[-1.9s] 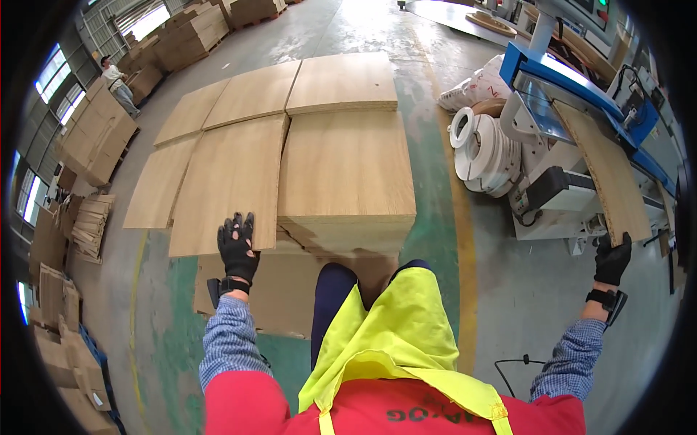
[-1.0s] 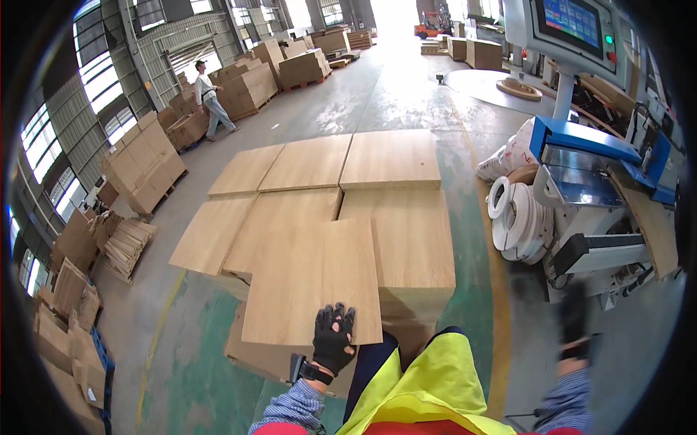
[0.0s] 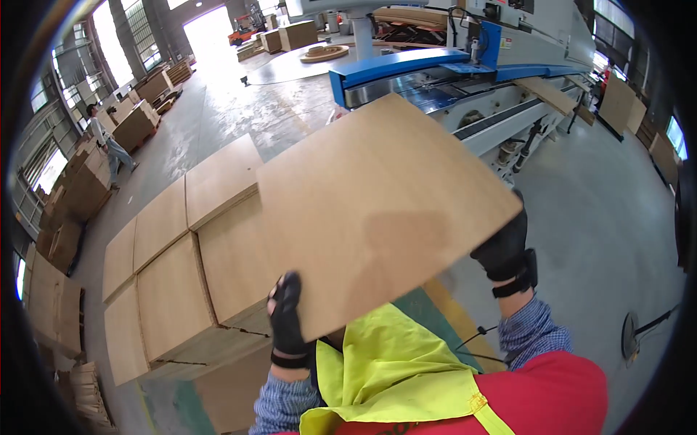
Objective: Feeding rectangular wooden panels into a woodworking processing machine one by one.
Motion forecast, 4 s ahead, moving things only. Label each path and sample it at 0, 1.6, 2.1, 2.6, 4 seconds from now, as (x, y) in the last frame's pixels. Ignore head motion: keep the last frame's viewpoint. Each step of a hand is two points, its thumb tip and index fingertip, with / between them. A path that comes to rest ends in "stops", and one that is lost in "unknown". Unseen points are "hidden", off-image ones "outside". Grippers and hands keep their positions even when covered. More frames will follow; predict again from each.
light wooden panel: (376, 207) (362, 135) (362, 135) (362, 135) hidden
light wooden panel: (235, 256) (232, 260) (243, 251) (281, 248) (458, 113)
light wooden panel: hidden hidden hidden (219, 247) (275, 259)
left hand: (305, 296)/(297, 276) (290, 291)/(268, 275) (247, 301)/(225, 302) (260, 341)/(251, 326) (254, 316)/(235, 320)
right hand: (517, 192)/(475, 189) (500, 157)/(483, 157) (326, 247)/(328, 253) (373, 233)/(371, 241) (522, 147)/(508, 155)

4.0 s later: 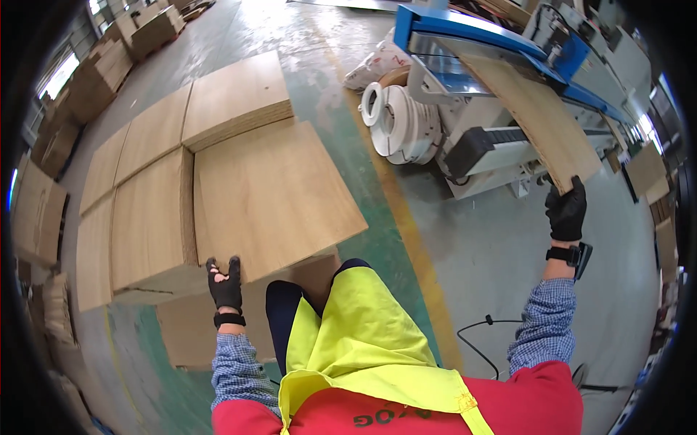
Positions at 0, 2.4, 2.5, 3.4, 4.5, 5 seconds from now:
light wooden panel: (272, 198) (535, 112) (533, 113) (580, 121) stops
light wooden panel: hidden (253, 194) (251, 197) (246, 207) (555, 149) (538, 118)
light wooden panel: hidden hidden hidden hidden (299, 193) (267, 193)
left hand: (235, 259)/(213, 259) (274, 253)/(257, 226) (274, 257)/(255, 230) (234, 272)/(207, 269) (423, 204)/(427, 191) (275, 252)/(256, 219)
right hand: (577, 176)/(561, 176) (560, 180)/(568, 175) (553, 180)/(565, 174) (402, 197)/(391, 205) (494, 213)/(464, 204) (566, 180)/(553, 174)

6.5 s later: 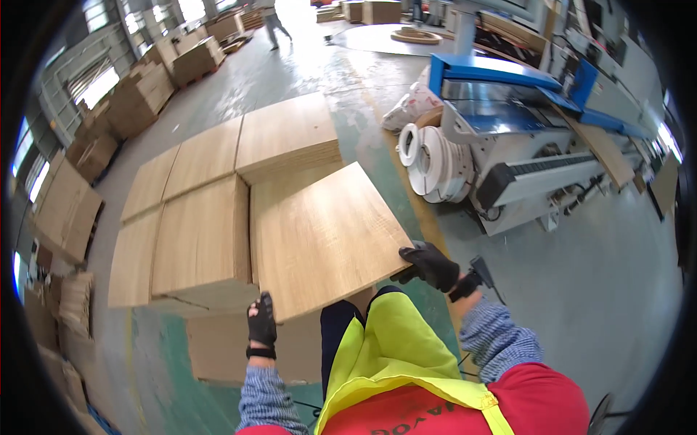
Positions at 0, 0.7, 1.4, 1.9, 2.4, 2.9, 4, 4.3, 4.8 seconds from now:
light wooden panel: (327, 237) (516, 166) (558, 147) (566, 149) (600, 148) (600, 148) (600, 148) (600, 148) hidden
light wooden panel: (278, 190) (278, 190) (318, 221) (324, 235) (323, 240) (388, 229) (549, 146) (557, 148) (568, 145)
light wooden panel: hidden hidden hidden hidden hidden (268, 231) (312, 223) (324, 227) (317, 237)
left hand: (273, 307)/(266, 297) (454, 255)/(461, 239) (315, 273)/(306, 248) (276, 287)/(264, 290) (278, 296)/(271, 292) (293, 319)/(286, 299) (316, 282)/(300, 251) (334, 287)/(318, 263) (283, 288)/(262, 287)
right hand: (402, 251)/(394, 254) (521, 237)/(493, 229) (588, 195)/(575, 189) (591, 203)/(586, 197) (436, 239)/(428, 245) (465, 271)/(452, 261) (589, 198)/(578, 191) (585, 204)/(586, 199) (587, 202)/(600, 194)

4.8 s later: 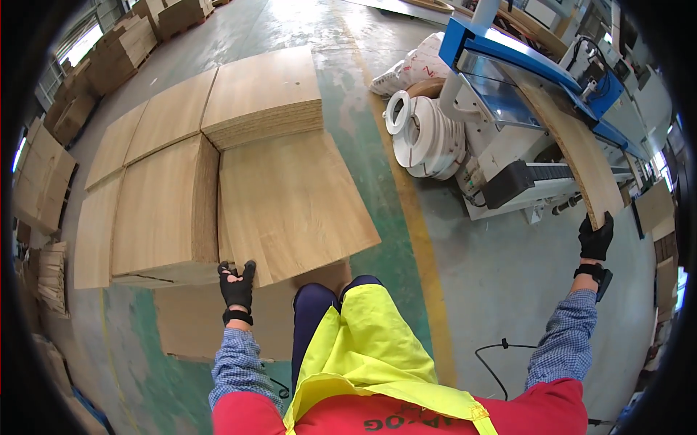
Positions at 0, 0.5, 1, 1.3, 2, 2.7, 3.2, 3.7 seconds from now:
light wooden panel: (575, 150) (614, 166) (614, 166) (614, 166) (614, 166) hidden hidden hidden
light wooden panel: (292, 207) (295, 217) (457, 209) (529, 169) (569, 147) (573, 140) (589, 155) (589, 155)
light wooden panel: hidden (280, 195) (280, 195) (280, 195) (280, 195) (280, 195) (272, 198) (337, 223)
left hand: (251, 264)/(227, 260) (247, 274)/(241, 270) (295, 295)/(298, 272) (454, 239)/(467, 224) (204, 326)/(200, 312) (244, 266)/(230, 258) (247, 249)/(225, 242) (271, 286)/(276, 279)
right hand: (588, 214)/(603, 210) (380, 221)/(374, 226) (576, 269)/(555, 257) (561, 259)/(535, 239) (591, 213)/(577, 200) (579, 207)/(589, 198) (431, 207)/(421, 210) (425, 259)/(415, 260)

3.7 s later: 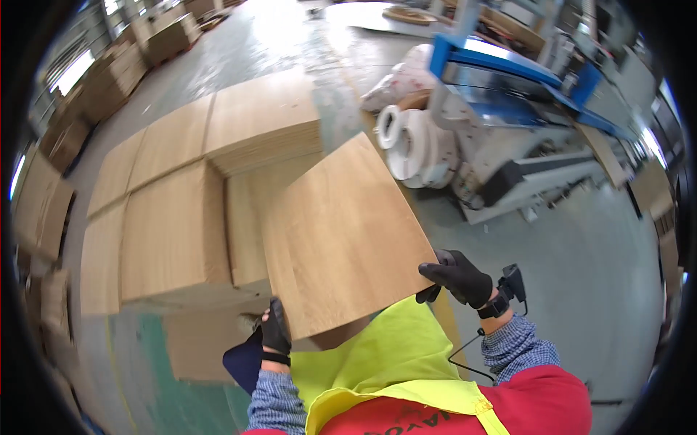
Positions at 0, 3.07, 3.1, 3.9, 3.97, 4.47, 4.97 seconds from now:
light wooden panel: (343, 239) (620, 157) (620, 157) (620, 157) hidden hidden hidden
light wooden panel: (253, 212) (489, 210) (494, 206) (547, 139) (557, 145) (554, 141) (578, 145)
left hand: (283, 306)/(286, 298) (350, 290)/(362, 263) (366, 280)/(377, 255) (310, 279)/(288, 246) (314, 276)/(294, 241) (317, 271)/(297, 254) (266, 264)/(245, 259)
right hand: (429, 265)/(420, 267) (604, 245)/(576, 232) (605, 247)/(579, 233) (583, 203)/(564, 196) (587, 206)/(569, 198) (586, 205)/(578, 195) (481, 209)/(470, 209)

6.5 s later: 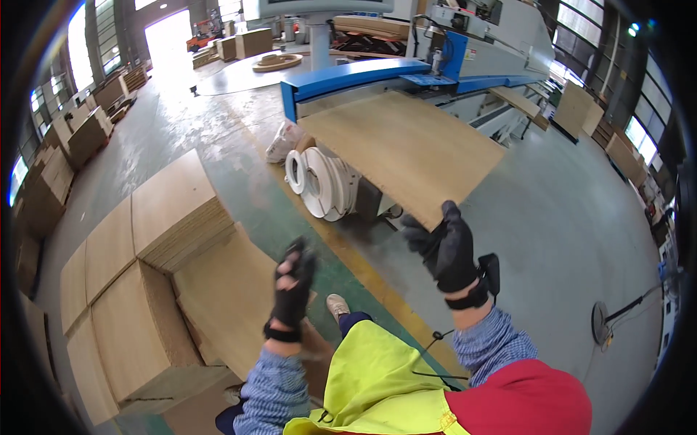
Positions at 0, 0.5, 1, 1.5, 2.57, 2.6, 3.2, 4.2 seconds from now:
light wooden panel: (408, 147) (400, 137) (409, 130) (496, 108) (496, 108) (496, 108) hidden hidden
light wooden panel: (231, 302) (239, 299) (239, 305) (235, 305) (403, 151) (401, 148) (423, 130) (462, 119)
light wooden panel: hidden hidden hidden hidden (220, 294) (220, 294) (233, 299) (251, 306)
left hand: (312, 259)/(307, 246) (230, 355)/(225, 366) (234, 352)/(232, 362) (237, 362)/(234, 369) (294, 281)/(276, 265) (284, 287)/(263, 272) (274, 340)/(245, 327) (239, 355)/(238, 364)
right hand: (450, 200)/(419, 200) (482, 164)/(458, 173) (496, 158)/(479, 158) (304, 295)/(307, 299) (450, 203)/(416, 206) (455, 197)/(423, 201) (485, 167)/(469, 168) (314, 294)/(322, 285)

